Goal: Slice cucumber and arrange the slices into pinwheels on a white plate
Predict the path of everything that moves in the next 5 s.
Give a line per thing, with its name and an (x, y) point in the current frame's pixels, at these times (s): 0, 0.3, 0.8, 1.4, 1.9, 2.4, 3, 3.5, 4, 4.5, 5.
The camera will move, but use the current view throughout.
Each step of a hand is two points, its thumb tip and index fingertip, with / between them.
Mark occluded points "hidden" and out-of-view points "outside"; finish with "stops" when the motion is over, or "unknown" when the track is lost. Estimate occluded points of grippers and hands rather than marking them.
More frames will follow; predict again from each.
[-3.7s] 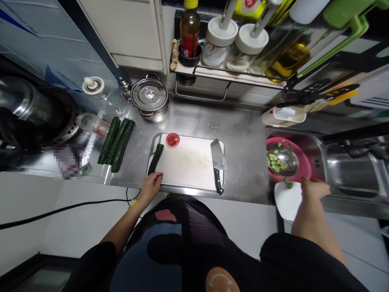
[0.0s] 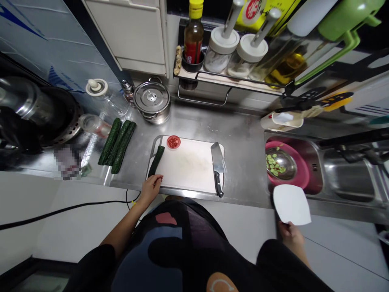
white square plate: hidden (297, 201) (240, 158) (197, 126) (193, 126) stops
black-handled kitchen knife: (218, 166) (218, 166) (218, 166) (218, 166) (218, 166) (218, 166) (218, 166) (217, 161) (195, 170) (195, 165) (194, 169)
partly cut cucumber: (156, 161) (156, 161) (156, 161) (156, 161) (156, 161) (156, 161) (157, 159) (168, 162) (180, 167) (180, 169) (180, 170)
left hand: (159, 179)/(163, 178) (157, 179)/(162, 178) (158, 179)/(162, 178) (157, 182)/(161, 182) (156, 184)/(160, 183) (157, 184)/(161, 183) (158, 163)/(154, 157) (167, 166)/(167, 161) (177, 171)/(179, 166) (179, 172)/(184, 167) (180, 172)/(184, 169)

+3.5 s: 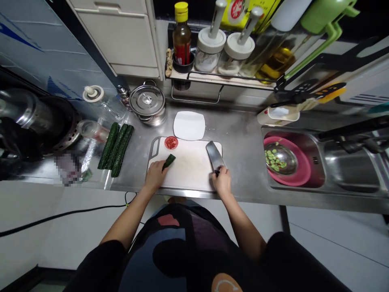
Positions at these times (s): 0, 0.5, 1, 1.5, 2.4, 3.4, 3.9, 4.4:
black-handled kitchen knife: (215, 159) (192, 169) (192, 164) (191, 168) (195, 171) (194, 166) (193, 164) (192, 163)
partly cut cucumber: (167, 163) (179, 167) (179, 169) (179, 170) (179, 168) stops
left hand: (165, 167)/(166, 162) (177, 172)/(178, 166) (178, 172)/(183, 167) stops
right hand: (215, 174)/(217, 167) (196, 182)/(193, 177) (199, 181)/(195, 177) (199, 181)/(194, 176) (203, 190)/(196, 188) (203, 188)/(195, 187) (203, 186)/(195, 185) (202, 184)/(193, 182)

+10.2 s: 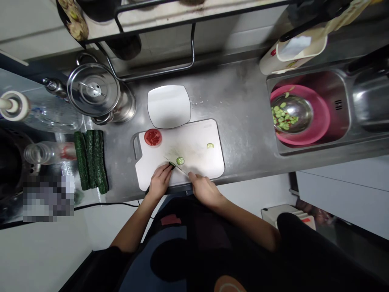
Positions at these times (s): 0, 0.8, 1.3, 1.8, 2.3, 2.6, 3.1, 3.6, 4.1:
black-handled kitchen knife: (179, 168) (178, 169) (174, 165) (178, 164) (180, 170) (178, 170) (177, 168) (172, 163) (177, 166)
right hand: (196, 182)/(189, 180) (197, 185)/(190, 184) (191, 179)/(184, 178) (195, 180)/(189, 178) (198, 187)/(190, 185) (198, 186)/(190, 185) (196, 183)/(188, 182) (189, 177)/(182, 175) (196, 182)/(188, 178)

